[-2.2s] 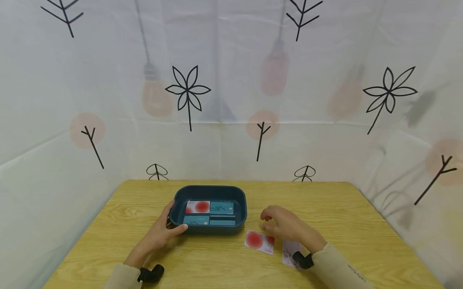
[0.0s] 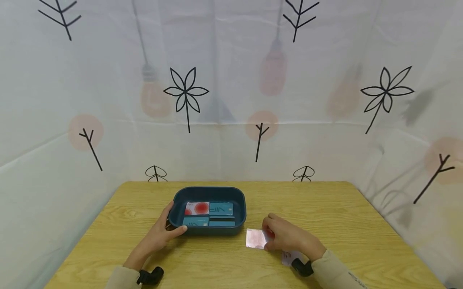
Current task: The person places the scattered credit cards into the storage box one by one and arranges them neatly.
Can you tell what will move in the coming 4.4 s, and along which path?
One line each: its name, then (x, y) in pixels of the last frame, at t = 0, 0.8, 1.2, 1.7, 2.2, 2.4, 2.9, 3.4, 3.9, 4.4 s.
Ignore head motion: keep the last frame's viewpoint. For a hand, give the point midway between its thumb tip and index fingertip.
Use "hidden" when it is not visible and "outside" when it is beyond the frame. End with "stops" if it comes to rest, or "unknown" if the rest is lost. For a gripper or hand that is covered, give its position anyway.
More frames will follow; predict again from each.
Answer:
white card with red circles: (259, 239) (260, 238) (261, 237) (262, 235) (261, 232) (259, 231) (248, 222) (237, 214) (228, 209) (219, 203)
right hand: (271, 242) (270, 241) (269, 241) (271, 238) (270, 235) (268, 233) (257, 224) (245, 218) (235, 212) (227, 206)

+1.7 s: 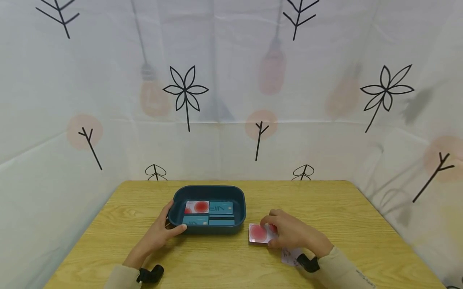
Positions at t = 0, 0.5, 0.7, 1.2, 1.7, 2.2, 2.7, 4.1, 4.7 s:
white card with red circles: (262, 234) (261, 230) (259, 230) (248, 221) (237, 213) (228, 208) (219, 202) (202, 198) (198, 201)
right hand: (271, 237) (270, 233) (268, 232) (257, 223) (245, 217) (235, 211) (227, 205) (209, 201) (205, 203)

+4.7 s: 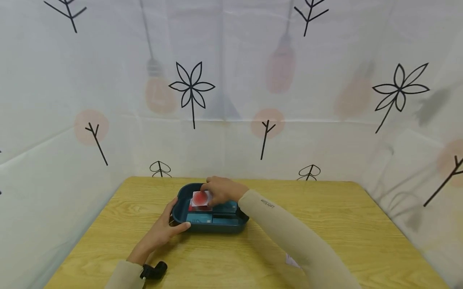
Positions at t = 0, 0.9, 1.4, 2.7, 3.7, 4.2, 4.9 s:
right hand: (210, 201) (207, 207) (208, 207) (208, 206) (223, 197) (236, 202) (249, 208)

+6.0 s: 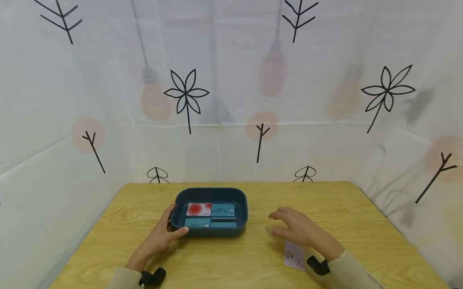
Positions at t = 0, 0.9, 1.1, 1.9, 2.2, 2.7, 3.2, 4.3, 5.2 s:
pale lilac patterned card: (294, 254) (294, 253) (295, 253) (284, 241) (283, 242) (283, 243) (280, 239) stops
right hand: (276, 226) (297, 253) (298, 254) (288, 243) (287, 242) (288, 243) (285, 241) (290, 242) (289, 240)

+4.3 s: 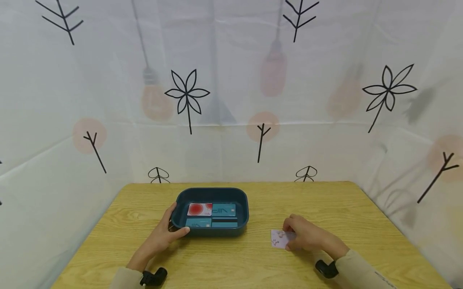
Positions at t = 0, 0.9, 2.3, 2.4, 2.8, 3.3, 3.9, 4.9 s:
pale lilac patterned card: (284, 239) (284, 237) (274, 221) (272, 217) (264, 207) (251, 201) (235, 200) (224, 203)
right hand: (291, 242) (290, 240) (281, 223) (280, 220) (271, 209) (258, 205) (242, 203) (230, 207)

